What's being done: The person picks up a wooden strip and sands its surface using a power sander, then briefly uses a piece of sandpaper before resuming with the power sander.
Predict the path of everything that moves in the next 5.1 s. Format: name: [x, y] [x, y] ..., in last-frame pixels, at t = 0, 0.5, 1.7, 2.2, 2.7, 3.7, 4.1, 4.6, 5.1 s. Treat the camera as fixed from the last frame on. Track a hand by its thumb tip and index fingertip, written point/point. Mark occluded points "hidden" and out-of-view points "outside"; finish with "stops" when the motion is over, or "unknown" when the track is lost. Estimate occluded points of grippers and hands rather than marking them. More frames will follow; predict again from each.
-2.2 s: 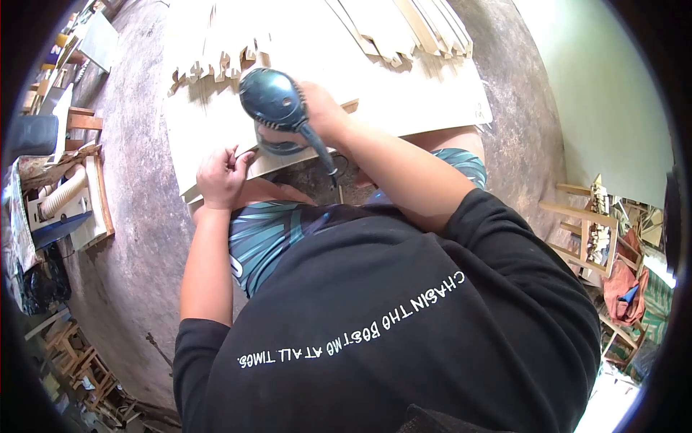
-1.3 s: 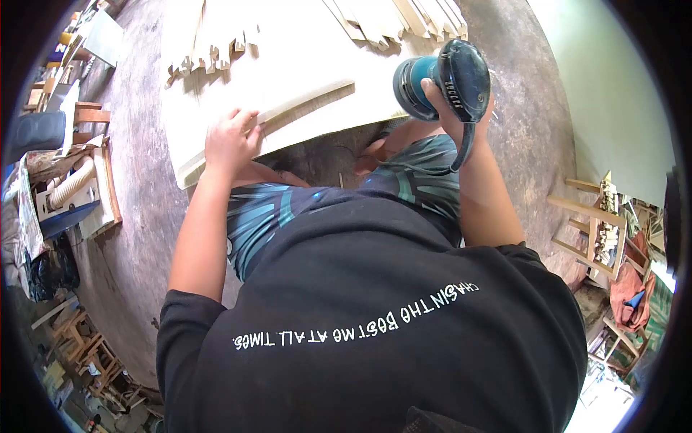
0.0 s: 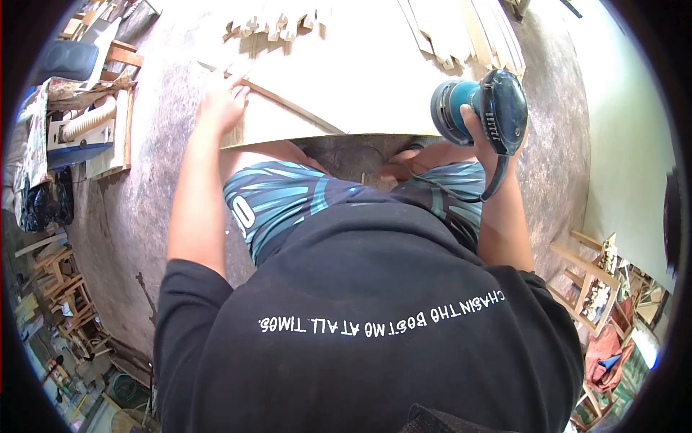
teal and black power sander: [483, 111] [462, 95] [432, 88] [419, 86] [391, 82] [421, 89] [410, 84] [359, 85] [374, 81]
long pale wooden strip: [265, 93] [322, 107] [320, 103] stops
left hand: [248, 84]/[245, 70] [304, 113]/[298, 100] stops
right hand: [463, 108]/[482, 94] [438, 96]/[458, 77] [411, 93]/[427, 71] [396, 93]/[414, 70] [370, 94]/[387, 68] [399, 97]/[416, 71] [389, 96]/[406, 70] [337, 108]/[348, 80] [351, 102]/[365, 71]

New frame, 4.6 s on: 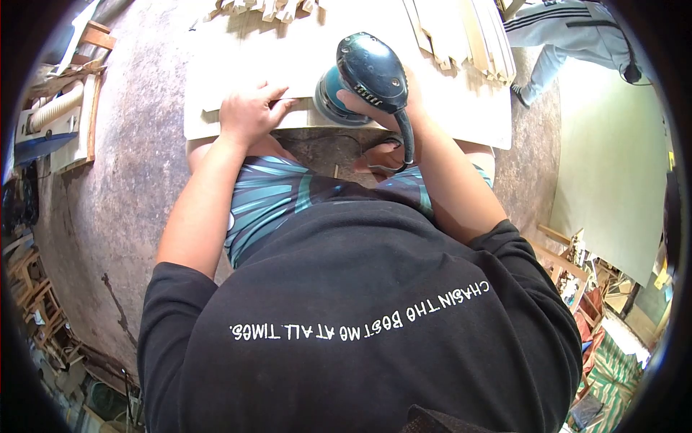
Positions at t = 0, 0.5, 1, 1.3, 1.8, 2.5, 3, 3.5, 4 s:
teal and black power sander: [362, 79] [378, 77] [372, 77] [375, 76] [361, 85] [373, 85] [391, 85] [391, 84] [426, 84]
right hand: [337, 102]/[349, 72] [352, 97]/[367, 64] [351, 101]/[362, 63] [351, 100]/[363, 61] [342, 112]/[350, 72] [351, 112]/[363, 69] [368, 105]/[380, 69] [366, 101]/[384, 67] [403, 92]/[422, 69]

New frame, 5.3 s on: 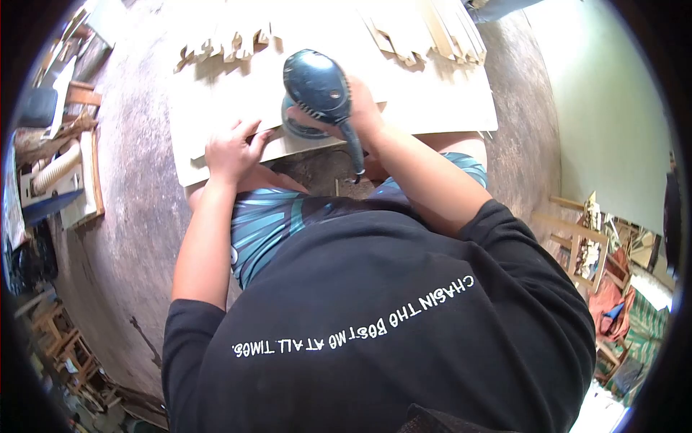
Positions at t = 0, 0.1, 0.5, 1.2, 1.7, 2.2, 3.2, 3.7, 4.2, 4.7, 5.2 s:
teal and black power sander: [315, 93] [307, 94] [328, 94] [398, 81] [394, 80] [326, 95] [403, 78] [384, 82] [312, 101] [355, 90] [393, 81]
right hand: [292, 113]/[303, 89] [287, 118]/[300, 80] [303, 113]/[316, 83] [372, 90]/[389, 67] [369, 92]/[385, 67] [303, 115]/[313, 89] [378, 86]/[396, 65] [361, 95]/[374, 71] [290, 121]/[298, 88] [330, 109]/[342, 80] [370, 97]/[384, 67]

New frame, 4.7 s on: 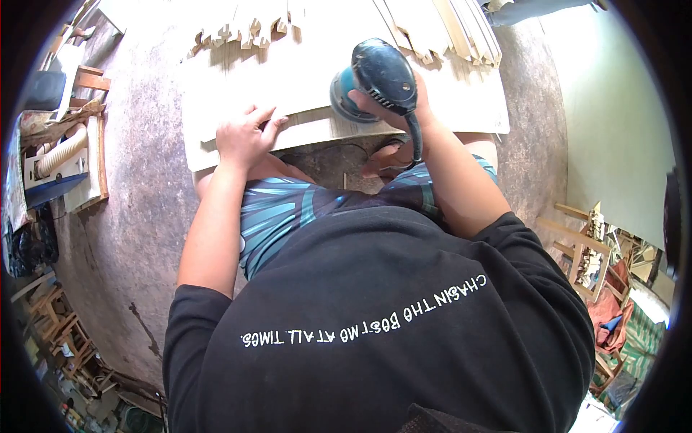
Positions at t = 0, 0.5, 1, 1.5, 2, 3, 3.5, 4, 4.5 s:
teal and black power sander: [375, 82] [411, 77] [368, 83] [350, 85] [416, 77] [356, 95] [410, 76] [324, 89] [395, 74]
long pale wooden strip: [299, 108] [301, 107] [301, 108] [299, 110] [301, 108] [301, 108] [301, 108] [284, 112] [301, 108]
right hand: [349, 99]/[362, 72] [388, 91]/[403, 62] [343, 104]/[354, 72] [324, 109]/[333, 71] [391, 88]/[408, 60] [333, 112]/[343, 70] [385, 88]/[402, 62] [303, 111]/[313, 77] [370, 90]/[386, 61]

